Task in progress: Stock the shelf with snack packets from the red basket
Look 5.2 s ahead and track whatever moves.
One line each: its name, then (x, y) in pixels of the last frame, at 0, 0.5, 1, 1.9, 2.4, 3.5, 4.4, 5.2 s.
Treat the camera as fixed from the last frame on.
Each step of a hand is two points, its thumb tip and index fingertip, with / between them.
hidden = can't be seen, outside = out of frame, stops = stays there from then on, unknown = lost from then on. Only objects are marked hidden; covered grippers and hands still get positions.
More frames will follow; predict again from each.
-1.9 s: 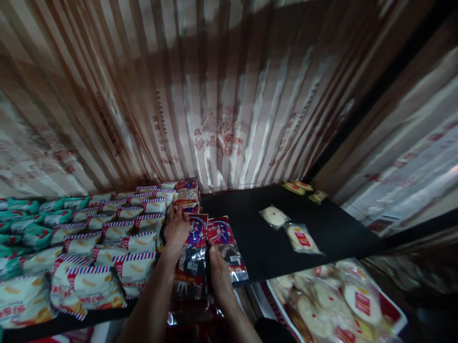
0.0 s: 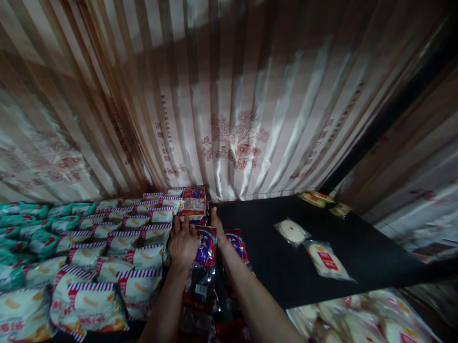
red and purple foil snack packet: (201, 266) (202, 263) (203, 264) (194, 275) (186, 282) (182, 239) stops
left hand: (190, 225)/(185, 217) (191, 226)/(186, 217) (190, 225)/(184, 217) (195, 259)/(186, 237) (193, 294)/(193, 260) (197, 279)/(193, 254) outside/(221, 311) outside
right hand: (214, 205)/(203, 209) (216, 207)/(207, 208) (223, 210)/(213, 208) (212, 251)/(215, 252) (211, 255)/(214, 257) (199, 220)/(203, 218) (223, 261)/(221, 249) (260, 299)/(260, 279)

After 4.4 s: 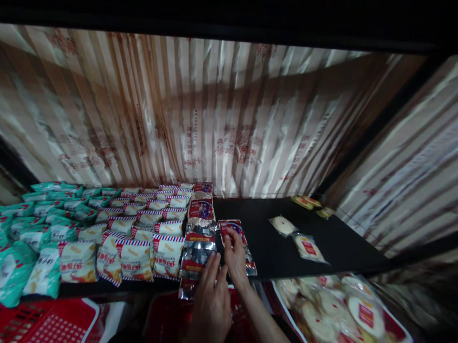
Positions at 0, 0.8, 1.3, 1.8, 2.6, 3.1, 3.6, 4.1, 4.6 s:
red and purple foil snack packet: (238, 247) (238, 247) (233, 246) (242, 247) (221, 249) (201, 247) (200, 249) (201, 248) (207, 239)
left hand: (221, 285)/(227, 266) (248, 334)/(251, 322) (246, 294)/(244, 275) (248, 297)/(249, 278) (208, 294)/(196, 270) (193, 288)/(191, 273) (190, 285)/(189, 271) (190, 283)/(188, 270) (198, 276)/(197, 260)
right hand: (229, 236)/(227, 230) (255, 268)/(256, 256) (247, 249)/(251, 243) (248, 250)/(251, 255) (229, 256)/(236, 256) (212, 246)/(213, 242) (211, 250)/(212, 236) (212, 246)/(211, 237) (216, 235)/(215, 231)

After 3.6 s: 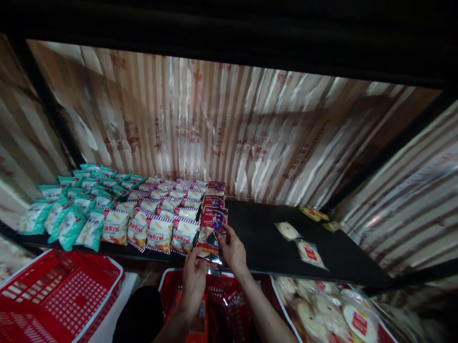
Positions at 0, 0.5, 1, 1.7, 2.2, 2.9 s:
red and purple foil snack packet: (211, 235) (213, 235) (219, 227) (215, 233) (212, 236) (211, 236)
left hand: (203, 259)/(202, 249) (204, 257)/(202, 249) (212, 252)/(210, 241) (203, 261)/(205, 248) (201, 265)/(206, 251) (203, 265)/(207, 251)
right hand: (222, 235)/(223, 226) (224, 232)/(223, 226) (229, 222)/(227, 221) (224, 228)/(222, 224) (222, 233)/(219, 228) (221, 234)/(219, 227)

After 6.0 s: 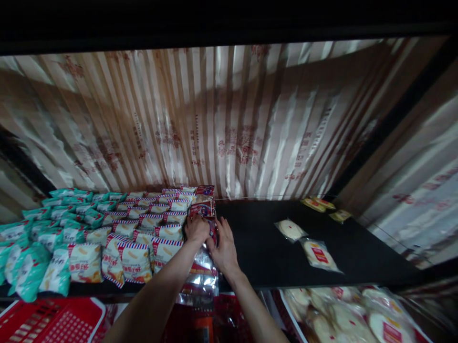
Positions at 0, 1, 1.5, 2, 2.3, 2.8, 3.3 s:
right hand: (209, 237)/(214, 221) (220, 236)/(215, 229) (230, 221)/(222, 220) (223, 219)/(214, 219) (226, 209)/(220, 210) (222, 209)/(213, 209) (222, 207)/(213, 208)

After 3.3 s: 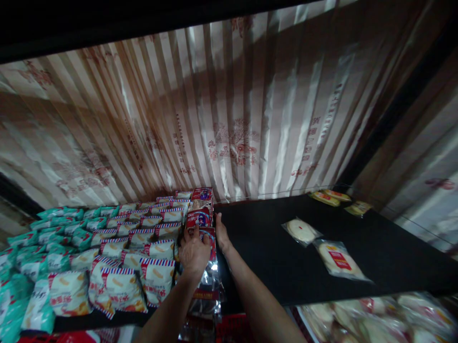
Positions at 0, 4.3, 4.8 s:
red and purple foil snack packet: (200, 237) (193, 259) (193, 259)
left hand: (204, 236)/(196, 227) outside unknown
right hand: (220, 213)/(211, 214) outside outside

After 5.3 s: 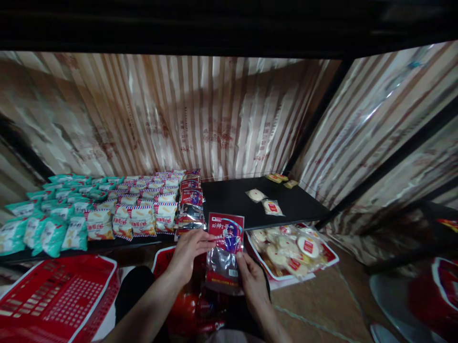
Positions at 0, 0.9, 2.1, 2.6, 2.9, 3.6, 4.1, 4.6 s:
red and purple foil snack packet: (225, 252) (217, 246) (195, 187) (193, 173) stops
left hand: (203, 229)/(207, 237) (210, 259)/(210, 244) (194, 202)/(195, 194) (190, 180)/(194, 180) (189, 178)/(193, 180) (188, 175)/(189, 178) (188, 176)/(189, 178) (190, 178)/(192, 181)
right hand: (237, 254)/(229, 258) (224, 245)/(229, 238) (201, 188)/(203, 186) (197, 176)/(198, 175) stops

